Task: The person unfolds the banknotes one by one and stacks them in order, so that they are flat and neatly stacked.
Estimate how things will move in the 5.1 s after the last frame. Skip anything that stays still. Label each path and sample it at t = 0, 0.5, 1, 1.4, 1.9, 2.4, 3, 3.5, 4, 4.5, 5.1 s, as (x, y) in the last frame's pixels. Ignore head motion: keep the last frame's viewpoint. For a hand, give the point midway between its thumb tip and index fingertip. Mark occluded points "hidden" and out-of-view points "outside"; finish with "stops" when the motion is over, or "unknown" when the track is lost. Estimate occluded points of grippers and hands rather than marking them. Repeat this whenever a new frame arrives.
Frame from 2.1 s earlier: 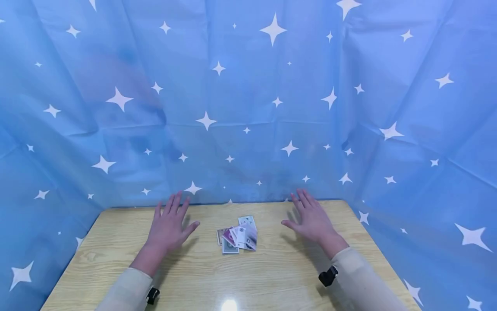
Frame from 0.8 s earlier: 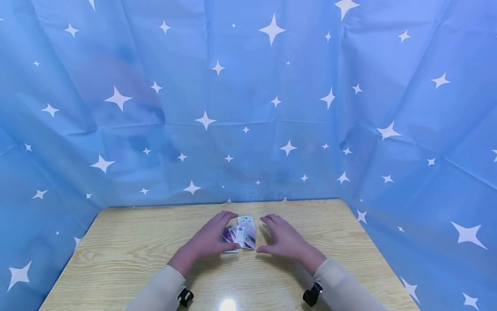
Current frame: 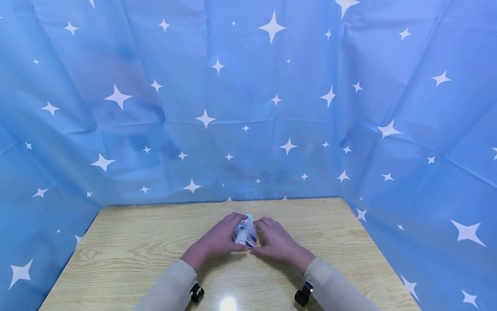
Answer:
left hand: (254, 233) (256, 232) (254, 231) (252, 225) (251, 225) (247, 222) (242, 222) (239, 222) (236, 223) (234, 223) (233, 227)
right hand: (257, 237) (257, 239) (257, 237) (256, 235) (257, 233) (256, 229) (257, 229) (258, 228) (263, 225) (267, 221) (268, 225)

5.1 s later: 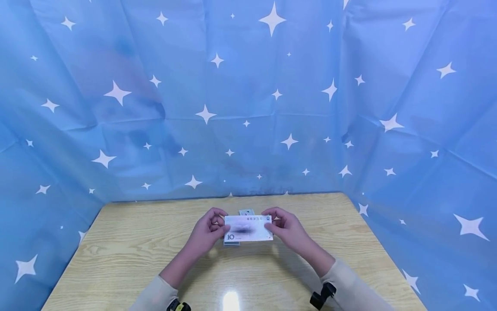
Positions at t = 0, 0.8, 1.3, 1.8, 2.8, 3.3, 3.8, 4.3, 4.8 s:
pale blue 10 banknote: (248, 228) (249, 249) (248, 263) (247, 274) (245, 277) stops
left hand: (234, 222) (233, 244) (234, 257) (235, 269) (232, 275) (233, 274) (235, 270) (240, 245) (251, 226)
right hand: (269, 221) (271, 239) (270, 253) (268, 263) (266, 269) (266, 267) (268, 265) (275, 246) (272, 232)

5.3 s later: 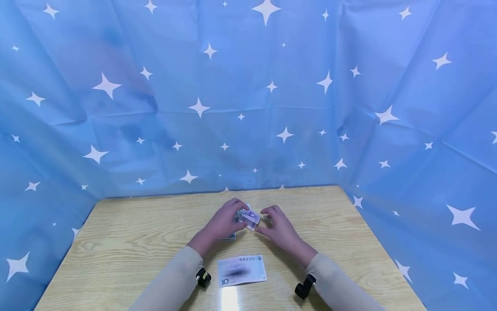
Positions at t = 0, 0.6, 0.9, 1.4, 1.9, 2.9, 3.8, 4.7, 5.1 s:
left hand: (254, 218) (258, 220) (259, 220) (257, 220) (260, 218) (253, 214) (249, 213) (244, 218) (243, 219)
right hand: (264, 221) (261, 222) (261, 222) (264, 221) (263, 219) (259, 215) (258, 218) (254, 218) (253, 218)

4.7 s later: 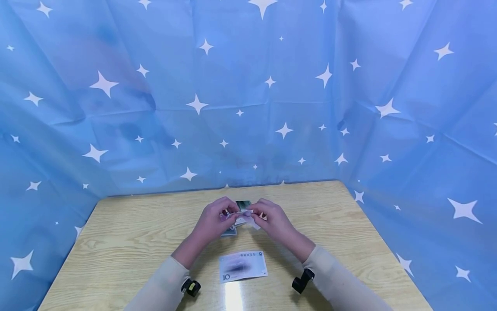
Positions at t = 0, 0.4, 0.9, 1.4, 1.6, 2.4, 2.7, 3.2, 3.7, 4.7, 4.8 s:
purple 5 banknote: (248, 217) (244, 217) (243, 216) (244, 216) (243, 216) (242, 228) (241, 234) (241, 235) (241, 245) (242, 264) (242, 264)
left hand: (244, 214) (243, 216) (242, 216) (239, 216) (238, 215) (236, 222) (235, 228) (233, 229) (233, 240) (233, 260) (234, 260)
right hand: (255, 214) (253, 214) (255, 216) (263, 214) (262, 214) (262, 219) (262, 225) (263, 226) (261, 234) (260, 253) (260, 254)

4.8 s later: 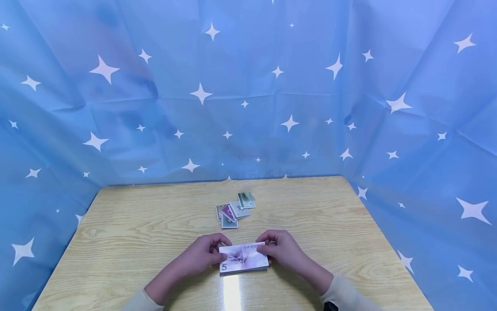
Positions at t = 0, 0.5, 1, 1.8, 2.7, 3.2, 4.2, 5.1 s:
left hand: (235, 253) (235, 254) (235, 256) (235, 256) (236, 256) (235, 247) (248, 193) (254, 192)
right hand: (262, 247) (262, 248) (263, 250) (264, 248) (263, 248) (266, 240) (266, 198) (258, 192)

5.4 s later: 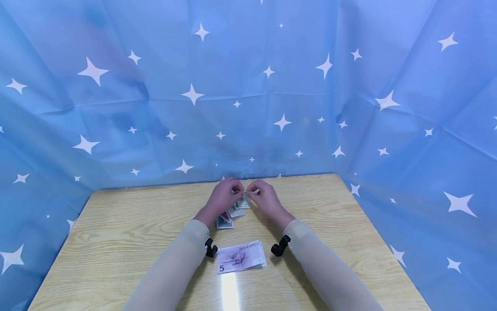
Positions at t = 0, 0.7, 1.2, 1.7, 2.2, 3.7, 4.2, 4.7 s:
green banknote: (244, 194) (246, 197) (247, 199) (247, 201) (245, 200) (235, 206) (234, 207) (234, 211)
left hand: (249, 194) (251, 191) (251, 191) (248, 190) (242, 190) (233, 201) (230, 202) (229, 205)
right hand: (253, 192) (254, 190) (257, 191) (255, 199) (255, 199) (253, 199) (253, 200) (254, 203)

